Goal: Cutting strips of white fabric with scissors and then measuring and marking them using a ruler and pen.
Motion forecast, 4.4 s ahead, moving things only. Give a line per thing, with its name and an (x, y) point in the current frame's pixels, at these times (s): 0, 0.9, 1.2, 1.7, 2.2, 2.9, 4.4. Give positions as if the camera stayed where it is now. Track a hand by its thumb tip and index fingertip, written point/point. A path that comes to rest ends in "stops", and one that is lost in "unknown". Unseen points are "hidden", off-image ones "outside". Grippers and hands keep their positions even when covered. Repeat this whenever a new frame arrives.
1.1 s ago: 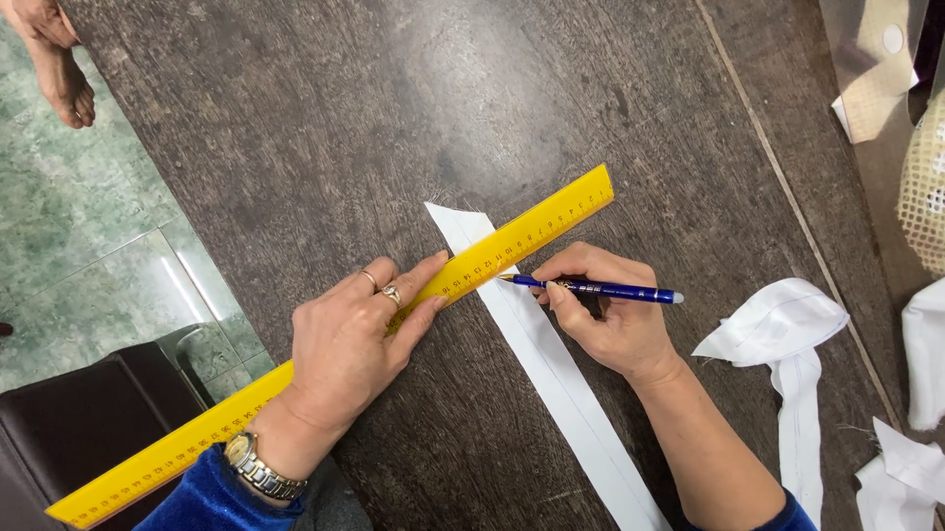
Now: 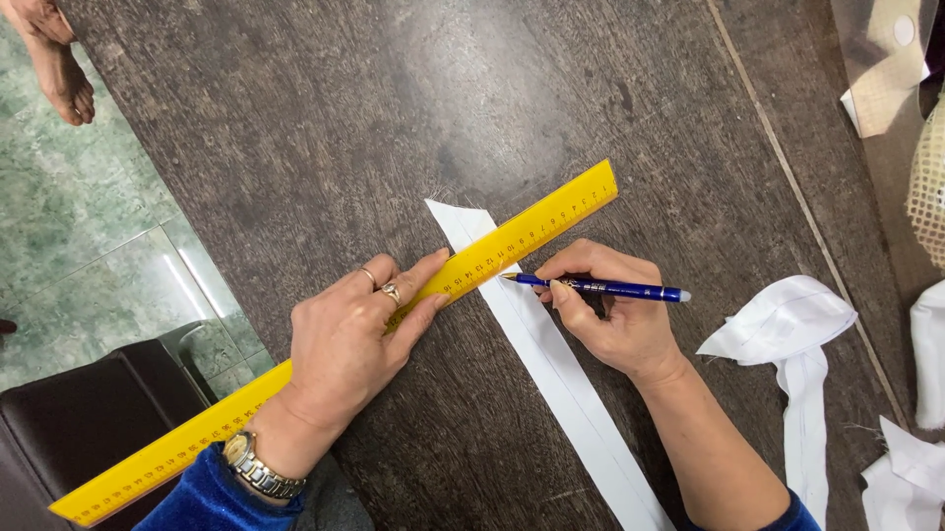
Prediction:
yellow ruler: (458, 274) (458, 274) (458, 274) (458, 274) (458, 274) (459, 273) (116, 189)
blue pen: (598, 286) (598, 287) (598, 286) (597, 286) (597, 286) (596, 286) (598, 426)
left hand: (437, 299)/(440, 256) (437, 300)/(440, 258) (436, 301)/(439, 259) (436, 302)/(440, 258) (435, 302)/(439, 259) (436, 302)/(438, 260) (121, 280)/(134, 261)
right hand: (553, 278)/(538, 276) (553, 278)/(539, 276) (554, 278)/(538, 274) (551, 277)/(537, 275) (551, 277)/(537, 274) (548, 281)/(536, 277) (560, 399)/(538, 371)

